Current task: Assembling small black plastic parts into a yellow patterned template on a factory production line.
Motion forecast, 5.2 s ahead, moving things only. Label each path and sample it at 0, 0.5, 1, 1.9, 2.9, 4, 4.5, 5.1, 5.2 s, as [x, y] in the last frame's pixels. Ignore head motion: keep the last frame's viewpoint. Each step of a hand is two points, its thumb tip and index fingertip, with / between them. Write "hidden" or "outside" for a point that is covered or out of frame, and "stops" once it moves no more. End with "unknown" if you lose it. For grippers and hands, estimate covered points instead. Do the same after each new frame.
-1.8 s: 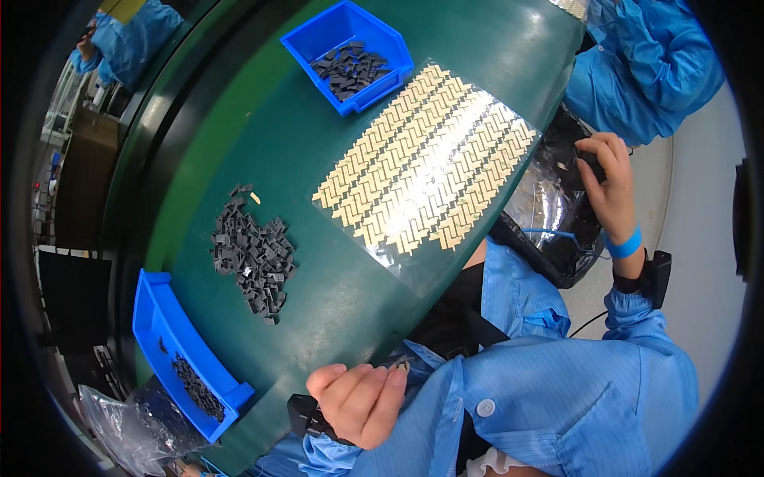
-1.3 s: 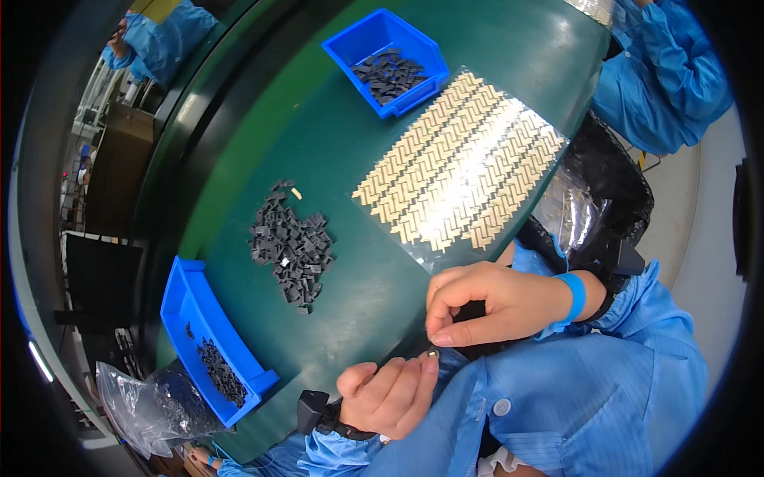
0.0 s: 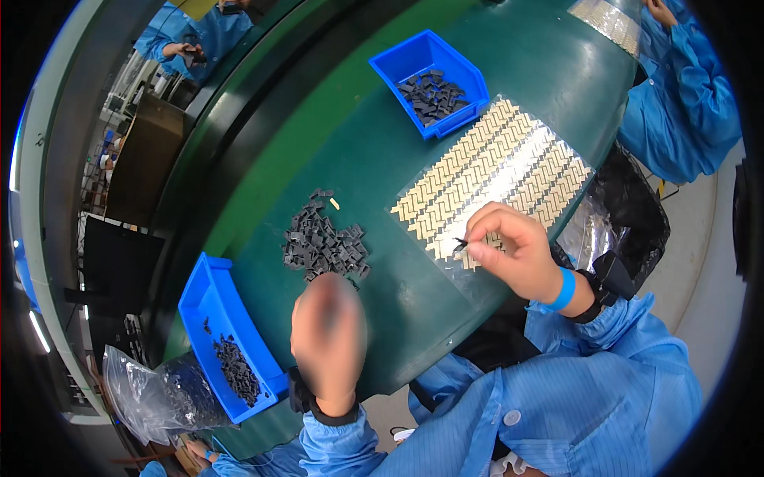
small black adhesive strip with yellow backing: [460, 244] [433, 335] [446, 345] [448, 312] [443, 319] [448, 320] [449, 321] hidden hidden
small black plastic part: hidden [437, 343] [440, 318] [445, 323] [441, 330] [446, 330] [445, 329] [459, 343] [462, 344]
left hand: [351, 305]/[318, 276] [421, 349]/[429, 309] [430, 333]/[434, 300] [440, 339]/[435, 308] [441, 340]/[441, 313] [446, 341]/[444, 316] [443, 339]/[441, 320] [461, 354]/[435, 303] [461, 352]/[438, 307]
right hand: [470, 254]/[473, 243] [452, 351]/[448, 328] [467, 346]/[456, 339] [465, 327]/[467, 321] [458, 332]/[464, 327] [461, 331]/[466, 327] [459, 331]/[463, 325] [478, 340]/[473, 345] [478, 339]/[472, 345]

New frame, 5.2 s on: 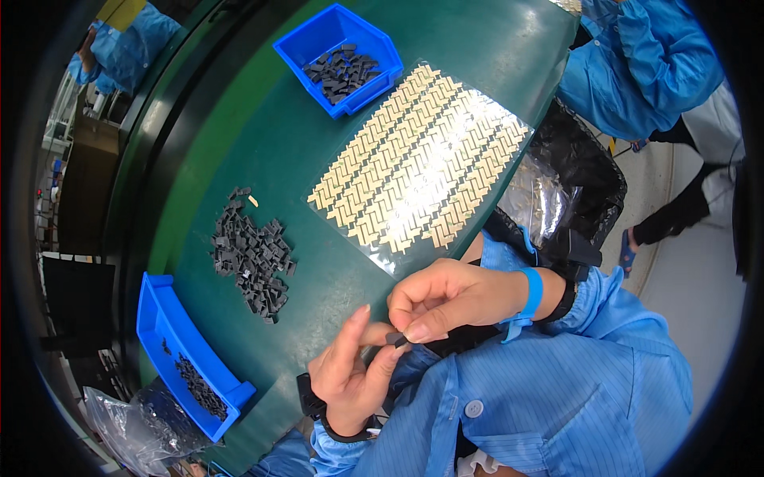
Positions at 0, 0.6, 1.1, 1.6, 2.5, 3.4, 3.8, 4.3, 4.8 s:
small black adhesive strip with yellow backing: hidden hidden hidden hidden hidden [426, 241] [408, 300] [405, 306] [438, 315]
left hand: [400, 347]/[362, 303] [391, 345]/[388, 321] [371, 351]/[380, 330] [177, 392]/[159, 384] [421, 264]/[412, 217] [431, 280]/[420, 248] [407, 316]/[417, 299] [413, 315]/[413, 299] [435, 324]/[437, 317]
right hand: [411, 335]/[408, 340] [394, 347]/[405, 346] [399, 352]/[412, 316] [467, 246]/[469, 228] [448, 246]/[443, 236] [443, 250]/[446, 237] [434, 322]/[427, 307] [426, 315]/[425, 300] [472, 275]/[471, 270]

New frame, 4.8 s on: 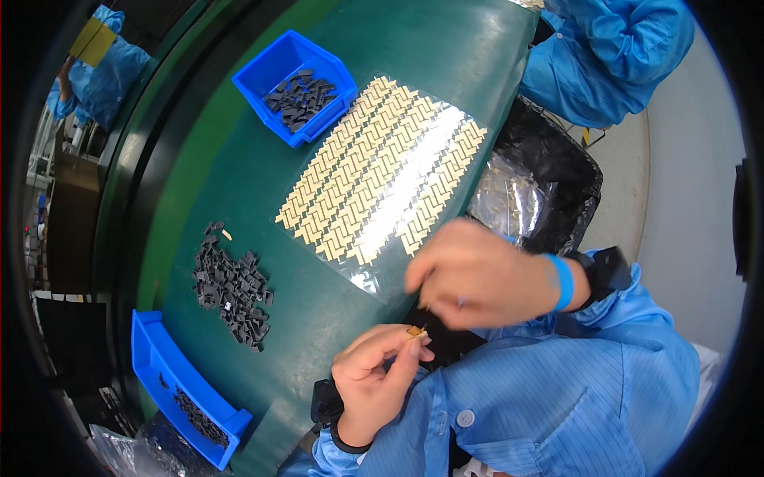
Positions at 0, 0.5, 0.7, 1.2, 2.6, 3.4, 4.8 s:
small black adhesive strip with yellow backing: [417, 332] [398, 322] [400, 325] [388, 322] hidden [357, 297] [363, 333]
left hand: [414, 340]/[415, 334] [398, 333]/[405, 324] [402, 333]/[406, 323] [385, 332]/[380, 319] [381, 364]/[394, 359] [266, 302]/[256, 296] [374, 356]/[352, 334]
right hand: [445, 289]/[443, 285] [443, 300]/[436, 282] [417, 334]/[413, 321] [407, 330]/[404, 322] [400, 346]/[402, 339] [374, 299]/[374, 292] [380, 345]/[382, 338]

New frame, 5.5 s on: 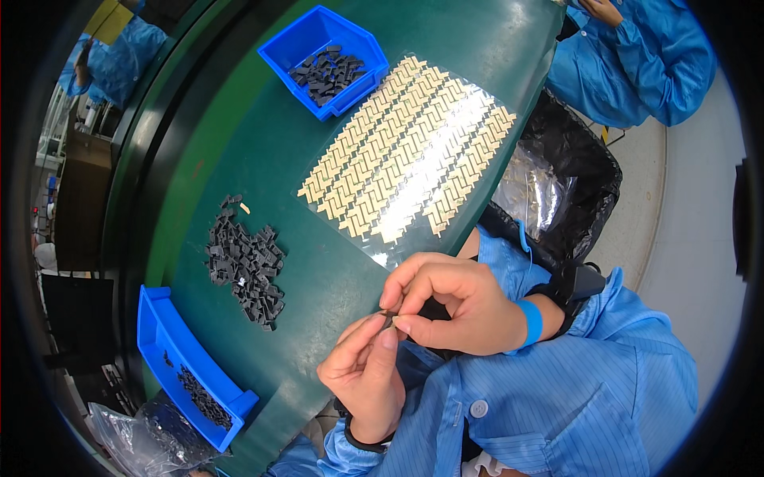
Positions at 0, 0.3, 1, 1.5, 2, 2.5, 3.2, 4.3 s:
small black plastic part: [388, 322] [385, 323] [400, 323] [402, 312] hidden hidden hidden hidden
left hand: [387, 337]/[377, 314] [379, 340]/[373, 320] [407, 327]/[389, 294] [385, 329]/[393, 307] [172, 423]/[163, 414] [362, 297]/[341, 264] [414, 246]/[412, 212] [409, 342]/[419, 326]
right hand: [403, 325]/[410, 321] [398, 326]/[403, 314] [402, 328]/[417, 323] [400, 325]/[415, 300] [476, 215]/[497, 201] [426, 263]/[419, 237] [438, 242]/[442, 225] [439, 330]/[429, 327]

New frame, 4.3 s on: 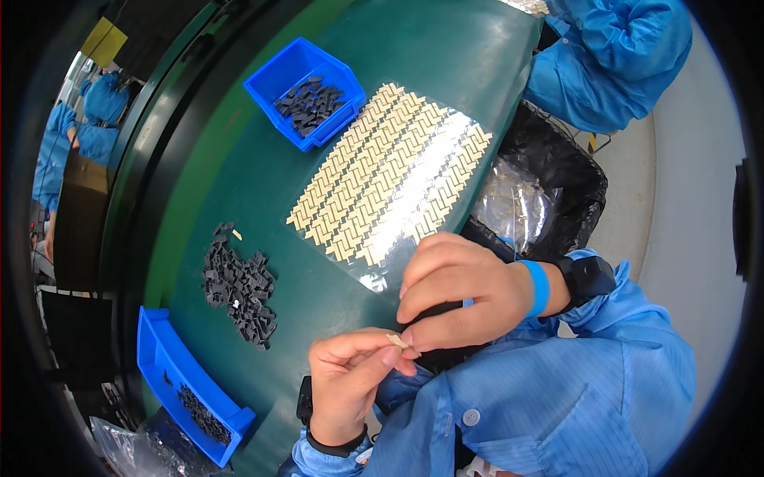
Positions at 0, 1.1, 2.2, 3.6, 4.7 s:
small black adhesive strip with yellow backing: [398, 341] [395, 321] [388, 322] [387, 267] [354, 337]
left hand: [395, 357]/[403, 341] [395, 335]/[405, 320] [371, 335]/[383, 324] [285, 307]/[265, 296] [352, 351]/[381, 334]
right hand: [422, 344]/[411, 342] [421, 333]/[411, 312] [401, 327]/[401, 320] [405, 268]/[409, 265] [382, 365]/[364, 330]

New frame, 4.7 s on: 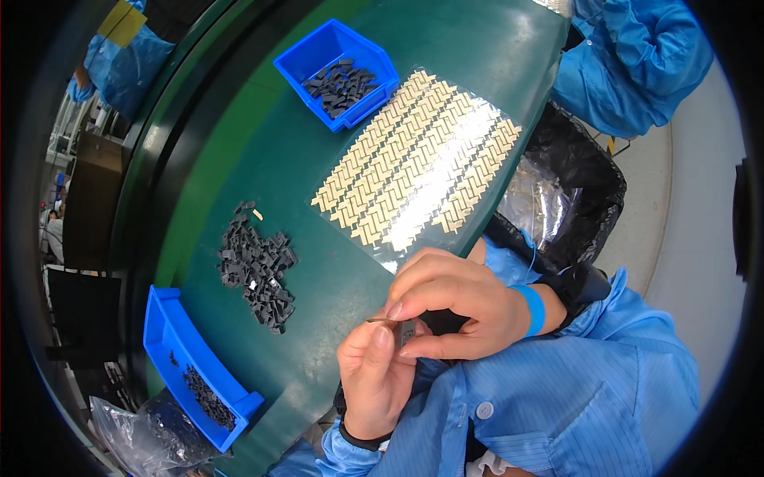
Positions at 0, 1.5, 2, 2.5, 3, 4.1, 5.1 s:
small black adhesive strip with yellow backing: [381, 320] [391, 305] [394, 304] [395, 306] [397, 309] hidden hidden
left hand: [377, 334]/[406, 318] [397, 330]/[386, 305] [397, 332]/[386, 307] [387, 328]/[386, 307] [392, 332]/[388, 313] [391, 328]/[386, 301] [387, 335]/[400, 318]
right hand: [407, 350]/[394, 311] [411, 314]/[410, 307] [409, 318]/[412, 311] unknown

